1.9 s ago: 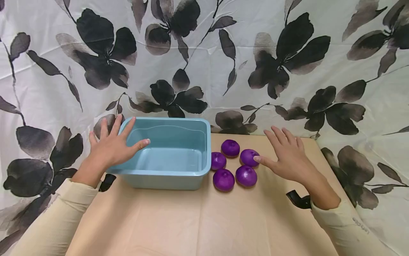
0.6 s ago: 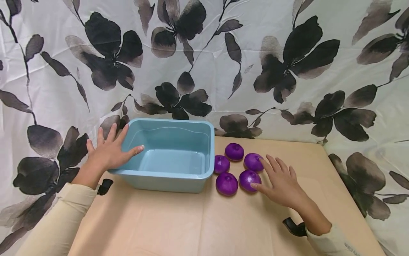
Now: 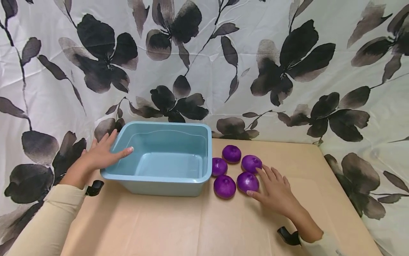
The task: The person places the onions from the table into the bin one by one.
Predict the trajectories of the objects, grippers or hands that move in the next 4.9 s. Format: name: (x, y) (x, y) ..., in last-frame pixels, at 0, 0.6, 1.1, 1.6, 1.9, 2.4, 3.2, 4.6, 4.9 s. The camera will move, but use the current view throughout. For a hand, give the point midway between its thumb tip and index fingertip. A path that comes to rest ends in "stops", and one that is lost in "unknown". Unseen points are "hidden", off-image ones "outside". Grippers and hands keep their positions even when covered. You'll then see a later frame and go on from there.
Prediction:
purple onion: (248, 183) (248, 183) (247, 184) (247, 184) (248, 184) (248, 184) (240, 178) (209, 160) (201, 156)
left hand: (127, 138) (117, 140) (119, 147) stops
right hand: (257, 180) (255, 181) (253, 184) (251, 183) (253, 184) (252, 184) (244, 178) (212, 160) (204, 157)

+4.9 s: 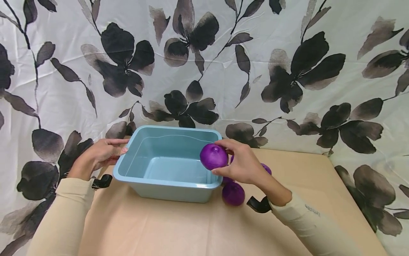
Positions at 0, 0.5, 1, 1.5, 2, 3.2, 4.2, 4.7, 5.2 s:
purple onion: (214, 157) (203, 149) (188, 145) (172, 141) (161, 141) (151, 147) (156, 156) (162, 160) (162, 160)
right hand: (217, 158) (206, 151) (190, 147) (175, 143) (163, 144) (155, 148) (160, 159) (158, 155) (174, 132)

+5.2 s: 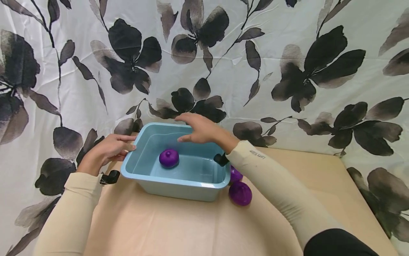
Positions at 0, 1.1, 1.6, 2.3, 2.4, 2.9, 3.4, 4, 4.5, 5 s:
purple onion: (269, 171) (269, 171) (271, 174) (272, 172) (272, 171) (272, 167) (271, 163) (265, 159) (254, 157) (235, 156)
right hand: (181, 130) (271, 166) (271, 174) (271, 173) (272, 173) (270, 169) (269, 166) (264, 161) (254, 160) (235, 159)

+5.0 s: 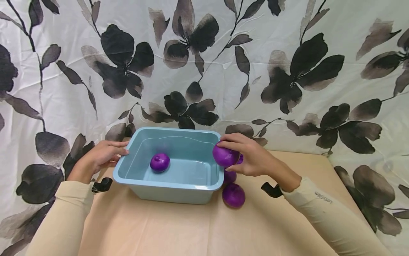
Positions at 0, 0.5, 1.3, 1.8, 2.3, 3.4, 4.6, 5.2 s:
purple onion: (226, 154) (208, 153) (184, 155) (170, 157) (155, 160) (146, 173) (156, 175) (156, 175)
right hand: (227, 159) (208, 159) (187, 161) (172, 161) (156, 164) (148, 177) (172, 153) (231, 152)

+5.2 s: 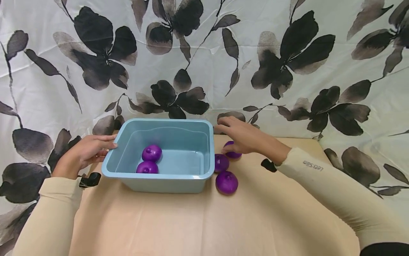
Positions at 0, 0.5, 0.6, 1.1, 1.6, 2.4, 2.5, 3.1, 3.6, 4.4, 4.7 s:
purple onion: (226, 183) (226, 183) (226, 182) (224, 183) (225, 183) (235, 180) (235, 182) (218, 163) (194, 145) (170, 133) (165, 133)
right hand: (222, 142) (230, 177) (227, 181) (223, 186) (225, 186) (234, 184) (234, 185) (216, 170) (195, 151) (174, 136) (168, 134)

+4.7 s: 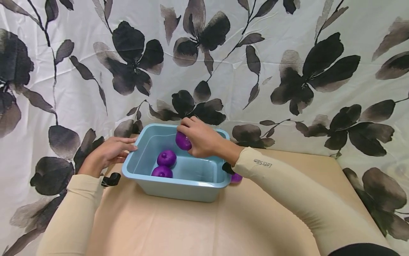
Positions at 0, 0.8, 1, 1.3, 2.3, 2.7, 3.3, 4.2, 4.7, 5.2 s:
purple onion: (185, 140) (175, 147) (175, 151) (177, 154) (178, 163) (185, 163) stops
right hand: (186, 141) (178, 148) (179, 151) (180, 155) (181, 165) (183, 146) (230, 143) (232, 172) (232, 174) (237, 175)

